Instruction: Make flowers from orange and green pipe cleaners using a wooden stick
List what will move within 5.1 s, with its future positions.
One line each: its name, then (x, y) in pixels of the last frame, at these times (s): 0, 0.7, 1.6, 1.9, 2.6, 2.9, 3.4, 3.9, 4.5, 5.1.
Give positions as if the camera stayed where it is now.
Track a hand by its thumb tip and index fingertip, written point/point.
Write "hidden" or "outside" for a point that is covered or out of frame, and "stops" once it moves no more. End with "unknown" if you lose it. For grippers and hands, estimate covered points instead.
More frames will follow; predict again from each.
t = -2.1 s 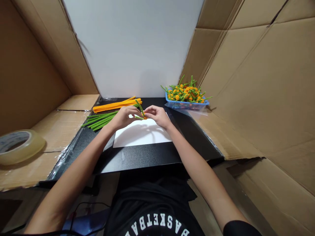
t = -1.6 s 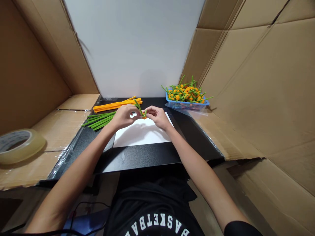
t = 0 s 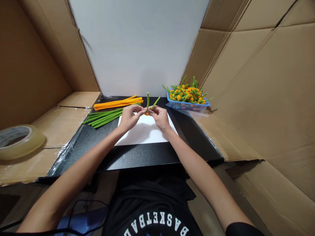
left hand: (148, 110)/(145, 112) (144, 114)/(141, 117) (148, 110)/(143, 114) (144, 111)/(142, 111) (146, 107)/(143, 109) (145, 106)/(141, 109) (148, 109)/(144, 105) (149, 111)/(144, 106) (150, 113)/(147, 109) (149, 111)/(144, 107)
right hand: (147, 109)/(145, 110) (146, 111)/(142, 112) (146, 111)/(145, 112) (145, 111)/(145, 111) (148, 108)/(148, 107) (147, 109)/(147, 109) (147, 107)/(146, 109) (150, 105)/(157, 98) (148, 108)/(143, 101) (147, 107)/(144, 108)

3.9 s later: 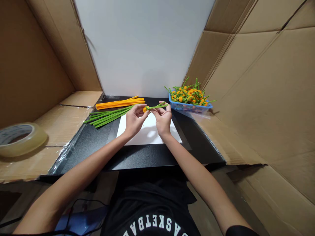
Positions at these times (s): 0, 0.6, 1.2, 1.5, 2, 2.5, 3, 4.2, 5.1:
left hand: (151, 112)/(146, 106) (152, 114)/(149, 110) (151, 112)/(146, 108) (149, 110)/(142, 104) (148, 111)/(140, 101) (152, 114)/(149, 109) (148, 109)/(142, 106) (148, 109)/(144, 111) (148, 111)/(143, 111)
right hand: (152, 106)/(159, 99) (150, 109)/(145, 102) (148, 108)/(146, 109) (147, 110)/(144, 108) (149, 110)/(146, 110) (151, 111)/(146, 113) (149, 111)/(146, 114) (149, 110)/(147, 113) (145, 113)/(147, 115)

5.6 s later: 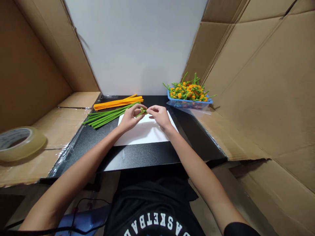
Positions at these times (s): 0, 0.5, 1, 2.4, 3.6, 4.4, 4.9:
left hand: (147, 115)/(147, 109) (148, 115)/(146, 109) (149, 115)/(145, 110) (146, 114)/(148, 107) (145, 116)/(144, 116) (143, 111)/(142, 114) (144, 110)/(143, 111)
right hand: (147, 110)/(147, 111) (146, 108)/(147, 110) (146, 109)/(146, 111) (149, 108)/(150, 107) (144, 111)/(144, 110) (142, 114)/(143, 110) (146, 108)/(146, 109)

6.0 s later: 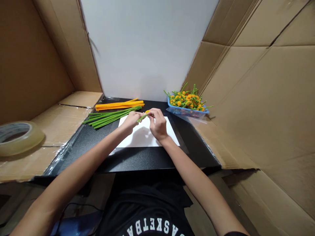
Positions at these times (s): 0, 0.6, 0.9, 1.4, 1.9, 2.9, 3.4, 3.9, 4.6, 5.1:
orange and green pipe cleaner flower: (145, 115) (148, 112) (145, 113) (143, 118) (146, 113) (148, 113) (149, 114) (139, 128) (142, 126) (144, 125)
left hand: (147, 116)/(144, 120) (150, 113)/(147, 114) (148, 111)/(144, 112) (149, 117)/(143, 117) (149, 116)/(145, 110) (147, 115)/(147, 112) (148, 117)/(147, 114) (137, 131)/(136, 131) (142, 129)/(142, 130) (143, 127)/(144, 128)
right hand: (150, 115)/(147, 115) (149, 113)/(149, 113) (146, 113)/(145, 113) (146, 117)/(144, 119) (148, 113)/(147, 114) (148, 112)/(148, 113) (148, 113)/(148, 114) (136, 127)/(137, 128) (141, 125)/(143, 126) (144, 123)/(143, 124)

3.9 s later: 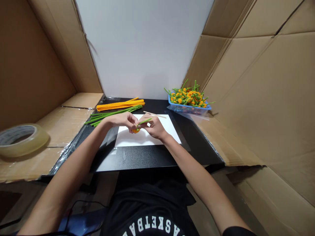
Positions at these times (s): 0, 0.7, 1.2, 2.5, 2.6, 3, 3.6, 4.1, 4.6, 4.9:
orange and green pipe cleaner flower: (139, 127) (142, 124) (144, 123) (148, 116) (148, 117) (147, 116) (149, 113) (149, 115) (149, 111) (146, 110)
left hand: (137, 130)/(136, 130) (142, 128)/(142, 129) (143, 126)/(144, 127) (146, 117)/(148, 114) (147, 117)/(148, 115) (147, 118)/(146, 114) (149, 115)/(145, 111) (149, 117)/(146, 110) (149, 114)/(146, 110) (146, 111)/(144, 109)
right hand: (136, 126)/(137, 127) (140, 124)/(143, 125) (144, 121)/(143, 122) (146, 114)/(148, 115) (146, 115)/(148, 116) (146, 116)/(148, 116) (147, 113)/(150, 112) (148, 113)/(151, 113) (150, 111)/(152, 111) (147, 112)/(150, 113)

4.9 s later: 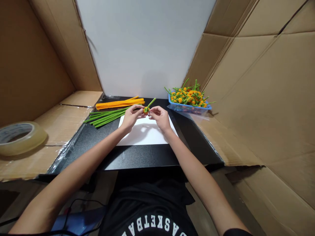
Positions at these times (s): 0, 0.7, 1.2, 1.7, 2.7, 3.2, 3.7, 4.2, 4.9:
orange and green pipe cleaner flower: (147, 109) (148, 111) (146, 115) (144, 116) (181, 85) hidden hidden hidden hidden
left hand: (147, 110)/(144, 108) (146, 111)/(146, 106) (146, 112)/(145, 113) (144, 107)/(141, 117) (125, 111)/(123, 107) (125, 112)/(124, 113) (127, 110)/(126, 111) (113, 106)/(114, 106) (115, 105)/(115, 105)
right hand: (147, 111)/(150, 112) (151, 109)/(154, 108) (146, 113)/(147, 113) (143, 115)/(144, 116) (184, 82)/(183, 83) (187, 95)/(181, 91) (138, 113)/(134, 109) (137, 102)/(137, 103) (135, 103)/(134, 102)

